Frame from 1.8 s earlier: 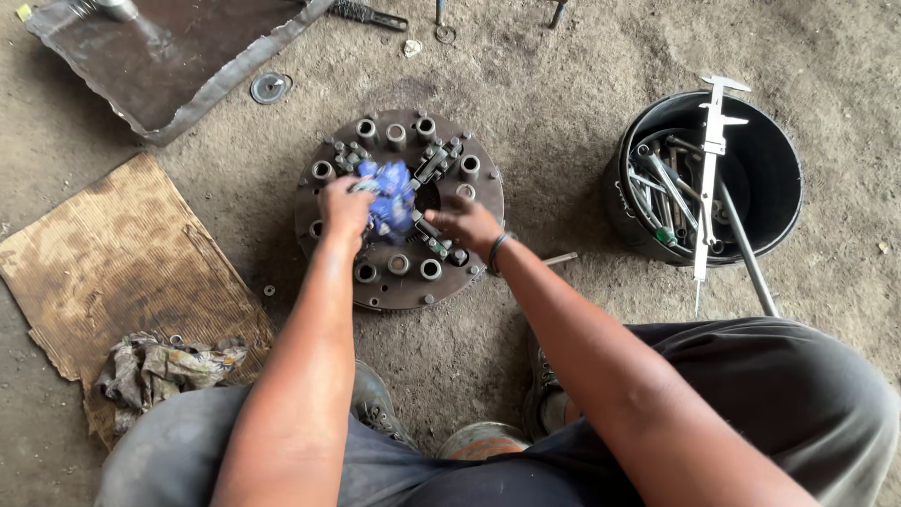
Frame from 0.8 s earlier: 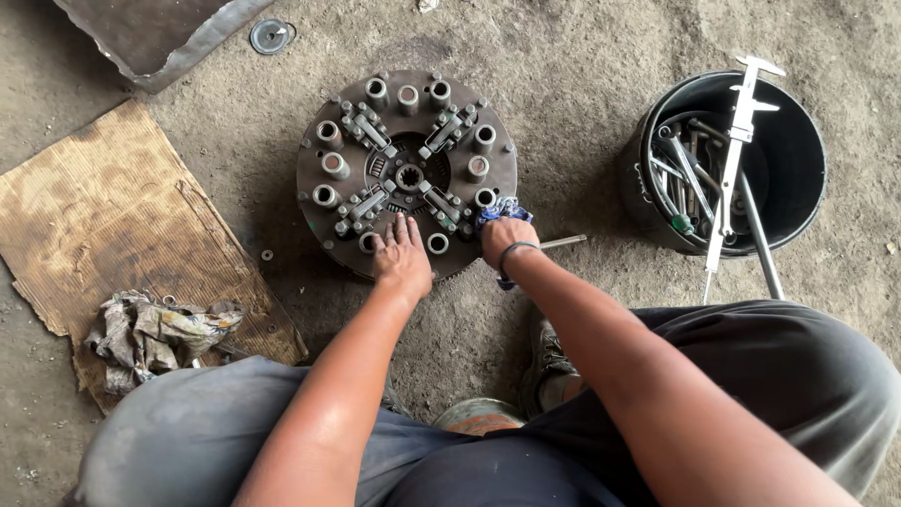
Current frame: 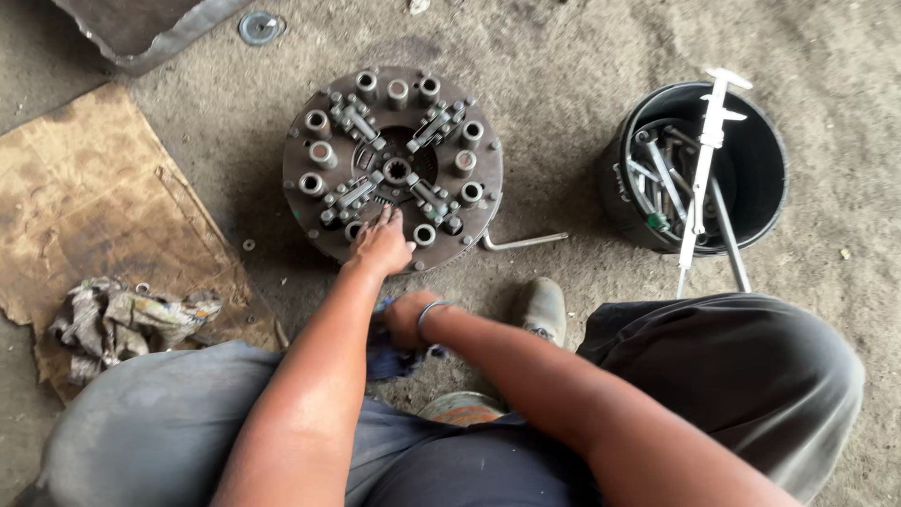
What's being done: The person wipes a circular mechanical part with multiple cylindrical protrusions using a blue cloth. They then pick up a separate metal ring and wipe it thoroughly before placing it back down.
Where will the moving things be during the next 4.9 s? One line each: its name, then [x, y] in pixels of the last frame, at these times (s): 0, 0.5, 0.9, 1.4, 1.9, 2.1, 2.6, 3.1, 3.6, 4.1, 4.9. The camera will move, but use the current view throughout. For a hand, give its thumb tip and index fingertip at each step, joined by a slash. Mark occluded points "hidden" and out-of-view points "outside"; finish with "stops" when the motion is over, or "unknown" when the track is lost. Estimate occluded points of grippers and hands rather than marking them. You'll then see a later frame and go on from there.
blue patterned cloth: [391, 349] [437, 242] [418, 290] [413, 202] [455, 207] [454, 217] [449, 226] [432, 256] [363, 261] [401, 195] [403, 226]
left hand: [414, 243]/[394, 205] [423, 225]/[396, 215] [421, 228]/[400, 209] [400, 169]/[409, 185] [377, 227]/[355, 227] [371, 246]/[349, 257] [367, 247]/[355, 255] [329, 227]/[306, 222] [339, 181]/[289, 151] [391, 253]/[336, 211] [379, 254]/[335, 206]
right hand: [404, 336]/[396, 327] [436, 267]/[446, 262] [392, 323]/[408, 304] [419, 178]/[415, 156] [466, 192]/[470, 164] [458, 204]/[462, 179] [450, 210]/[451, 194] [422, 237]/[437, 228] [372, 261]/[383, 240] [412, 214]/[414, 185] [419, 228]/[417, 214]

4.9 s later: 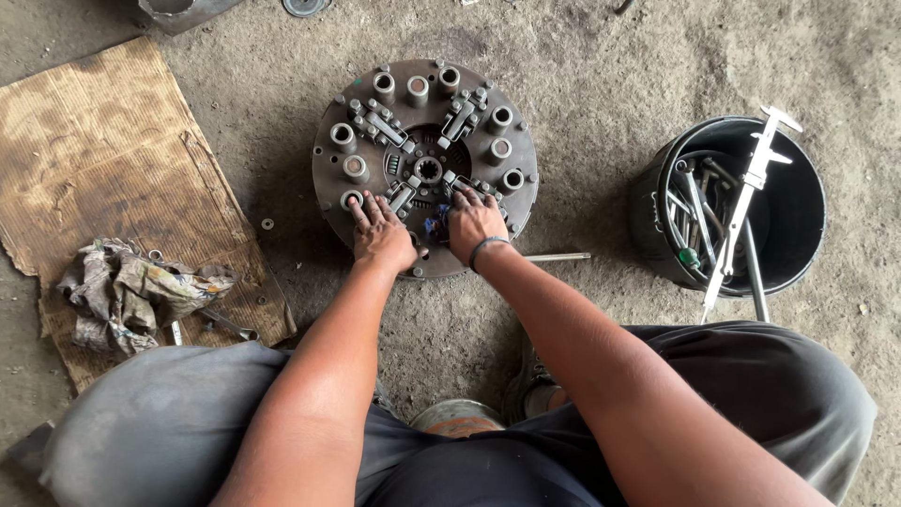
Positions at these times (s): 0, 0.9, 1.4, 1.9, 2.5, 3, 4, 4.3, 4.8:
blue patterned cloth: [441, 223] [532, 179] [529, 186] [447, 290] [525, 184] [523, 212] [524, 197] [515, 196] [445, 197]
left hand: [413, 248]/[374, 194] [427, 248]/[375, 190] [428, 243]/[377, 188] [426, 245]/[377, 189] [426, 246]/[376, 189] [429, 244]/[377, 188] [432, 243]/[379, 188] [430, 243]/[378, 188] [420, 237]/[376, 189]
right hand: [458, 227]/[456, 211] [538, 181]/[555, 157] [523, 219]/[521, 199] [471, 280]/[474, 277] [523, 209]/[524, 212] [513, 254]/[517, 249] [497, 219]/[523, 194] [511, 214]/[521, 206] [468, 198]/[468, 190]

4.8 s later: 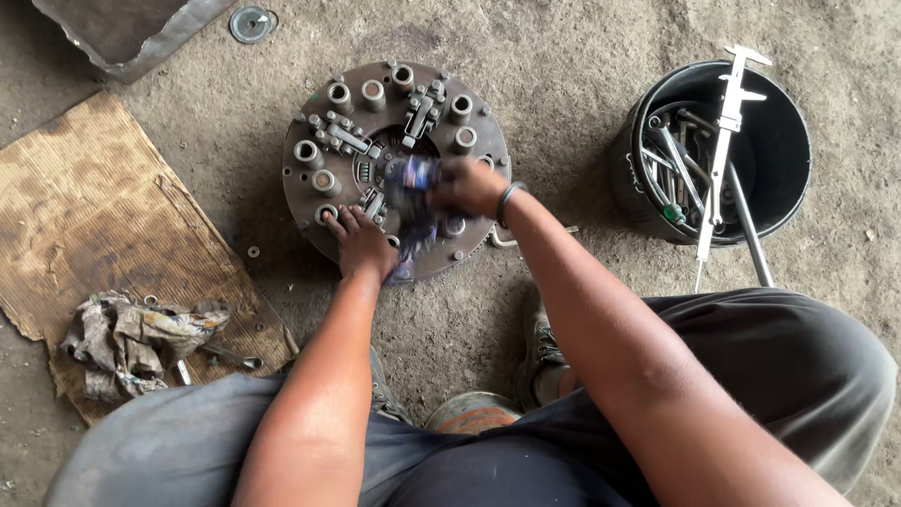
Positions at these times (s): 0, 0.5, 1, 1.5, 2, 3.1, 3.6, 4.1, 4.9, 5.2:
round metal clutch pressure plate: [397, 170] [398, 166] [397, 165] [395, 163] [394, 163] [414, 168] [411, 162] [416, 162] [401, 169] [408, 164]
blue patterned cloth: [414, 200] [448, 177] [464, 191] [484, 166] [482, 193] [468, 172] [489, 149] [486, 157] [455, 220] [475, 220]
left hand: [399, 243]/[349, 202] [407, 248]/[351, 200] [408, 243]/[348, 192] [407, 248]/[347, 195] [407, 249]/[345, 195] [447, 187]/[431, 203] [422, 243]/[356, 224] [422, 246]/[361, 225] [336, 221]/[296, 188] [407, 208]/[381, 181]
right hand: [435, 198]/[437, 190] [447, 207]/[455, 197] [485, 197]/[501, 198] [487, 166]/[500, 158] [465, 225]/[477, 222] [470, 185]/[480, 163] [476, 167]/[503, 149] [481, 174]/[494, 148] [449, 237]/[463, 219] [457, 224]/[472, 217]

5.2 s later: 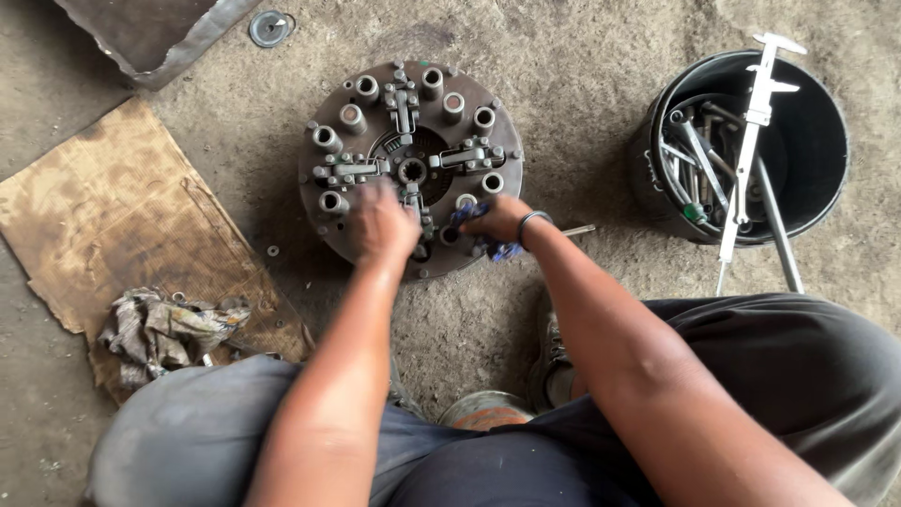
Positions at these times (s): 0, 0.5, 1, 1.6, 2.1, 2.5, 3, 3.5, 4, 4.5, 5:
blue patterned cloth: [480, 225] [490, 192] [484, 208] [464, 237] [466, 165] [455, 172] [462, 176] [457, 172] [454, 175] [456, 183] [435, 177]
left hand: [410, 215]/[383, 186] [453, 266]/[454, 206] [421, 275]/[416, 220] [429, 288]/[414, 231] [432, 295]/[422, 252] [437, 295]/[417, 236] [443, 283]/[416, 248] [439, 284]/[421, 250] [451, 278]/[418, 244] [442, 283]/[424, 255] [433, 278]/[419, 250]
right hand: [461, 230]/[478, 222] [491, 211]/[499, 173] [484, 232]/[487, 220] [449, 242]/[462, 228] [442, 229]/[448, 210] [431, 237]/[441, 228] [433, 207]/[436, 195] [438, 205]/[435, 200] [435, 217]/[435, 200] [434, 210]/[438, 204] [437, 186]/[440, 186]

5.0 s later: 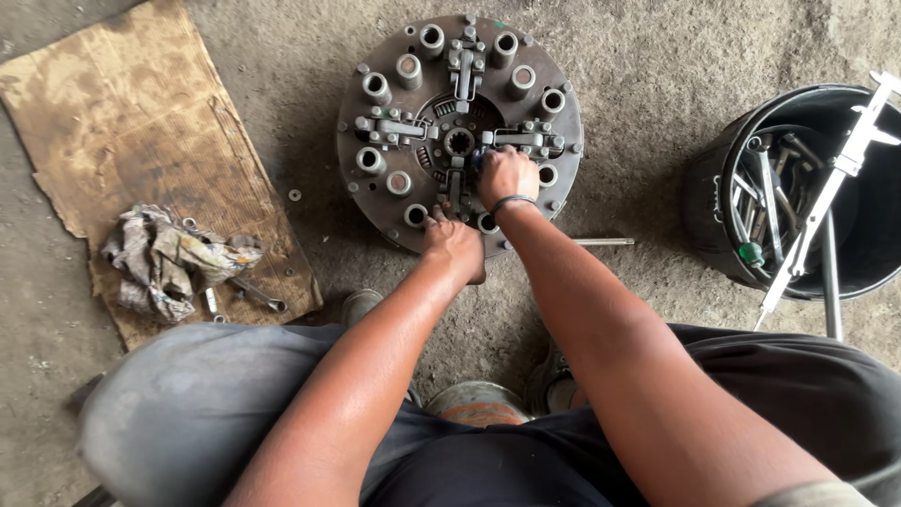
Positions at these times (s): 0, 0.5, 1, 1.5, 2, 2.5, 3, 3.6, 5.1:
blue patterned cloth: [489, 159] [481, 147] [516, 159] [487, 176] [542, 186] [510, 222] [532, 191] [518, 257] [514, 215]
right hand: [489, 169]/[491, 170] [494, 164]/[493, 155] [479, 212]/[481, 203] [489, 207]/[488, 206] [511, 217]/[525, 205] [509, 249]/[504, 246] [536, 197]/[547, 191] [508, 256]/[494, 243] [511, 237]/[517, 235]

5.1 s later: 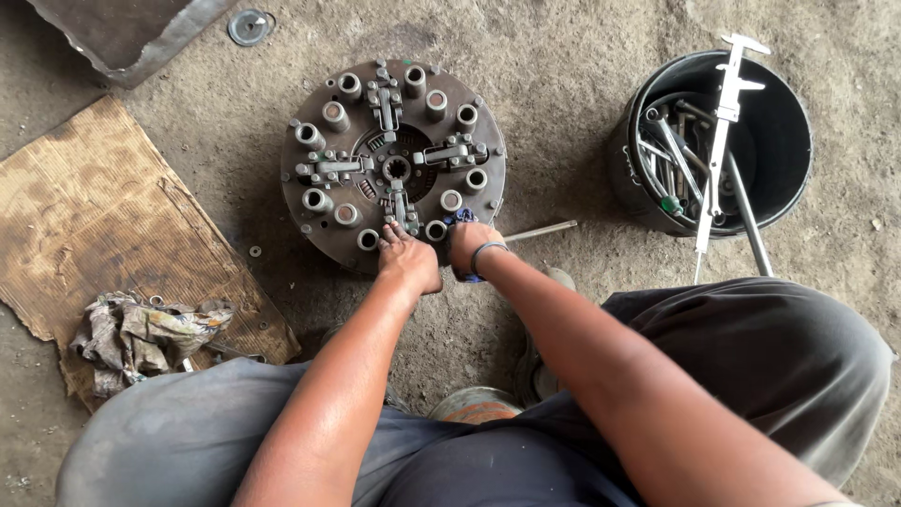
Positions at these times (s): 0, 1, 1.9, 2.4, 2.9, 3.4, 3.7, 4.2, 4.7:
blue patterned cloth: [462, 225] [433, 156] [449, 180] [451, 167] [460, 180] [470, 189] [480, 200] [488, 212] [481, 193]
right hand: [464, 246]/[470, 244] [431, 185]/[447, 166] [437, 209]/[464, 188] [465, 178]/[485, 146] [407, 205]/[435, 165] [421, 198]/[447, 181] [446, 220]/[459, 203] [439, 168]/[453, 162] [421, 195]/[422, 165]

